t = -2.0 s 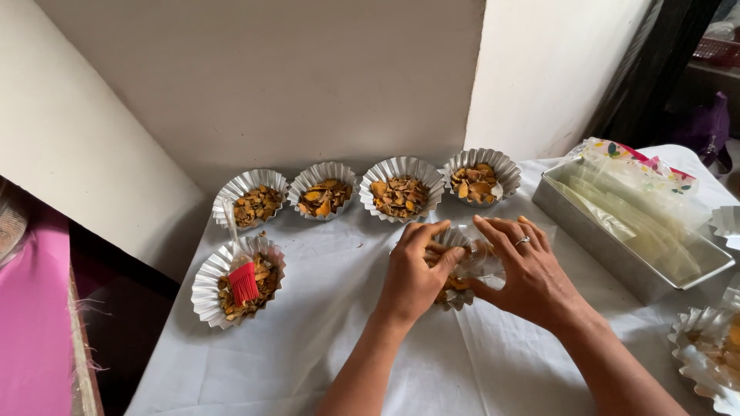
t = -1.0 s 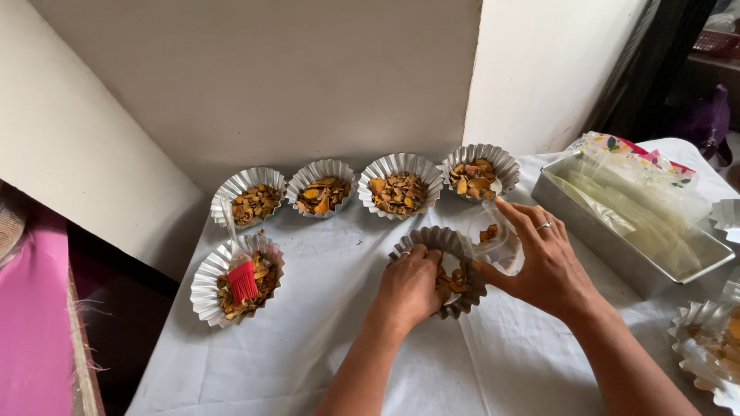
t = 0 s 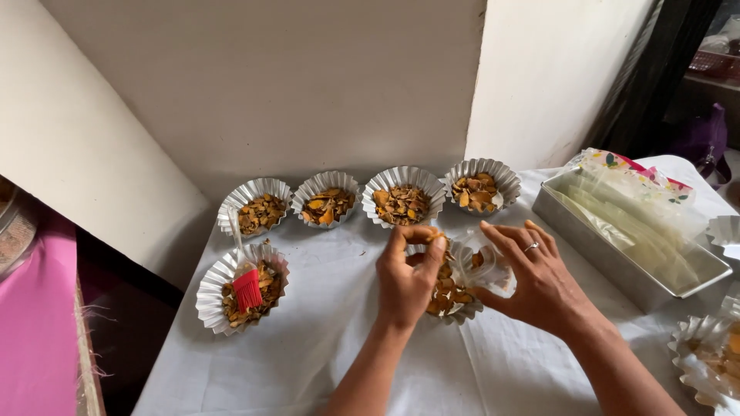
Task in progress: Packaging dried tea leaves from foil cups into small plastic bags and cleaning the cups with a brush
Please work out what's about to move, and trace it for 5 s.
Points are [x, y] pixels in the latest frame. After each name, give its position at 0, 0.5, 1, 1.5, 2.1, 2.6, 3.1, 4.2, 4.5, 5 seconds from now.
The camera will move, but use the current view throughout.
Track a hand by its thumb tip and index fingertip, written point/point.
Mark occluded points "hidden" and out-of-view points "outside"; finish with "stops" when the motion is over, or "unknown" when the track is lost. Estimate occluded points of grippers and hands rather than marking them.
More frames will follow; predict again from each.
left hand: [441, 242]/[433, 238] [467, 255]/[463, 252] [474, 269]/[478, 272] [468, 261]/[471, 251] [478, 276]/[473, 279] [477, 273]/[476, 292] [467, 262]/[476, 266] [473, 265]/[477, 252] [470, 265]/[473, 239] [476, 272]/[485, 268]
right hand: [473, 293]/[481, 224] [472, 295]/[480, 229] [471, 294]/[481, 228] [473, 292]/[483, 226] [474, 296]/[478, 230] [472, 294]/[482, 235] [471, 290]/[486, 226] [470, 297]/[485, 224] [475, 293]/[501, 216] [469, 297]/[487, 226]

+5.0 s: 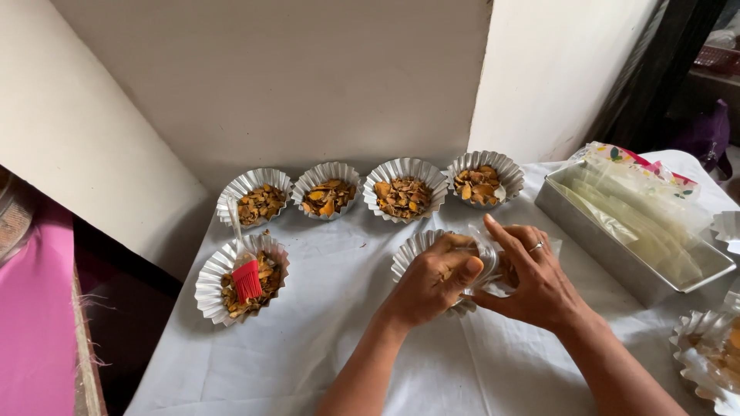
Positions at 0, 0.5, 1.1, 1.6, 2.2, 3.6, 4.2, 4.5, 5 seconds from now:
small clear plastic bag: [497, 261] [512, 240] [501, 252] [497, 251] [496, 249] [491, 255] [492, 248] [526, 230] [513, 237]
left hand: [479, 265]/[488, 262] [459, 278]/[457, 263] [445, 300]/[437, 285] [440, 291]/[441, 276] [444, 260]/[441, 260] [471, 252]/[463, 251] [473, 258]/[476, 244] [487, 273]/[470, 297] [464, 272]/[449, 283]
right hand: [470, 290]/[491, 219] [494, 261]/[529, 193] [475, 291]/[503, 207] [477, 286]/[495, 211] [481, 284]/[495, 210] [471, 285]/[493, 215] [476, 274]/[498, 211] [500, 253]/[544, 189] [492, 258]/[525, 195]

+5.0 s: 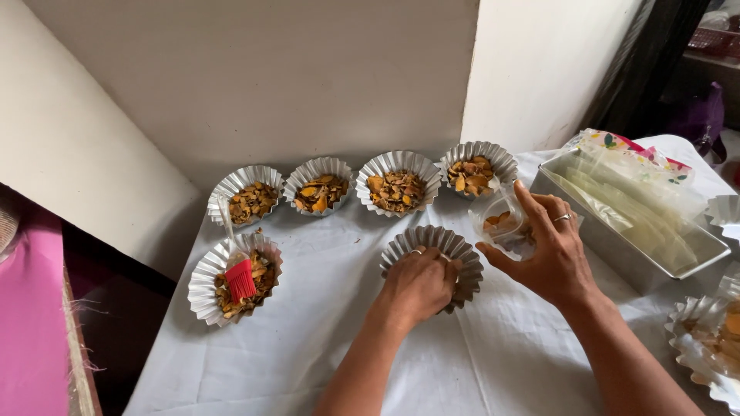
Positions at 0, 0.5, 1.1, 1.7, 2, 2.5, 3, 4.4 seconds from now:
small clear plastic bag: [506, 228] [503, 231] [493, 238] [484, 246] [480, 254] [485, 241] stops
left hand: [458, 264]/[444, 276] [440, 280]/[435, 263] [439, 290]/[437, 279] [436, 244]/[430, 238] [469, 250]/[464, 231] [433, 246]/[440, 230] [431, 289]/[431, 282] [421, 298]/[424, 284]
right hand: [486, 250]/[517, 185] [485, 254]/[513, 186] [476, 265]/[498, 196] [468, 275]/[483, 205] [464, 280]/[475, 212] [467, 271]/[490, 199] [465, 272]/[487, 203] [465, 273]/[483, 204]

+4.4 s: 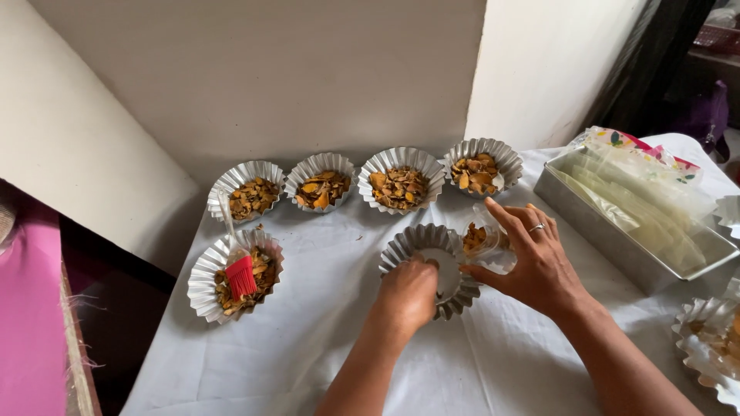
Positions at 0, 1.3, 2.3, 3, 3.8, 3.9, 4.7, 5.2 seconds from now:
small clear plastic bag: [486, 242] [482, 244] [490, 252] [496, 284] [491, 288] [487, 290] [474, 300] [477, 304]
left hand: [423, 295]/[426, 282] [435, 293]/[435, 285] [466, 243]/[463, 225] [476, 270]/[474, 259] [468, 269]/[463, 267] [467, 261]/[459, 244] [466, 254]/[451, 260] [471, 259]/[460, 273]
right hand: [469, 270]/[489, 201] [465, 274]/[485, 203] [464, 278]/[494, 204] [501, 237]/[470, 234] [488, 246]/[470, 267] [477, 248]/[473, 268] [486, 237]/[459, 271] [476, 248]/[477, 287]

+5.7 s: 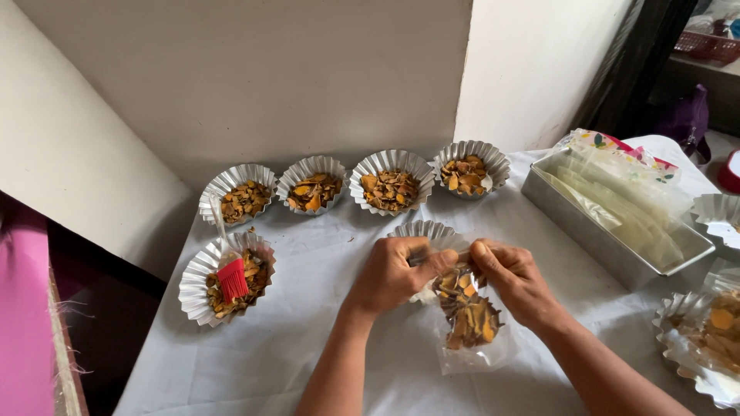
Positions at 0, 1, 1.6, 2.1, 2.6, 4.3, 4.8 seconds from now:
small clear plastic bag: [469, 312] [722, 313] [724, 214] stops
fluted foil cup: [424, 260] [424, 260] [424, 260] [424, 260] [449, 255] hidden [553, 240]
left hand: [451, 257]/[426, 283] [432, 221]/[412, 259] [435, 225]/[412, 257] [384, 214]/[374, 226] [410, 254]/[410, 238] [425, 246]/[424, 254] [393, 219]/[389, 225]
right hand: [474, 247]/[474, 288] outside/[739, 327] [524, 370]/[518, 388] unknown

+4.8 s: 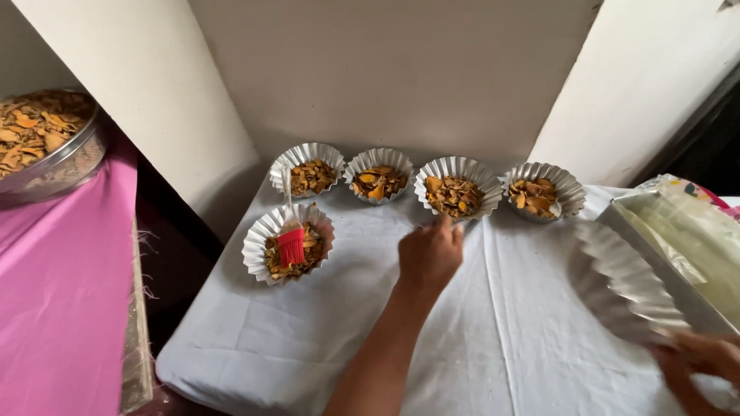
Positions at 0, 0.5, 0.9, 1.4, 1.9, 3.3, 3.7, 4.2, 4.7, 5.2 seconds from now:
fluted foil cup: [624, 284] [564, 282] [571, 276] stops
fluted foil cup: [288, 244] [284, 245] [307, 244] [383, 275] [434, 268] [464, 266] stops
red silicone brush with clear handle: [289, 226] [289, 226] [289, 226] [289, 226] [289, 226] [433, 253] [378, 197] [476, 281] [430, 251] [417, 254]
left hand: [454, 229]/[446, 234] [349, 230]/[354, 225] [363, 242]/[367, 248] [445, 269]/[441, 278] [496, 252]/[496, 258] [420, 241]/[426, 237] [395, 214]/[385, 188] [492, 289]/[485, 241] [480, 256]/[490, 236] [459, 243]/[455, 216]
right hand: [637, 341]/[641, 330] [530, 338]/[553, 314] [548, 329]/[563, 315] [537, 326]/[553, 318] [541, 328]/[556, 322] [562, 324]/[568, 306] [563, 325]/[568, 309] [493, 287]/[498, 274] [484, 269]/[479, 250] [467, 279]/[477, 281]

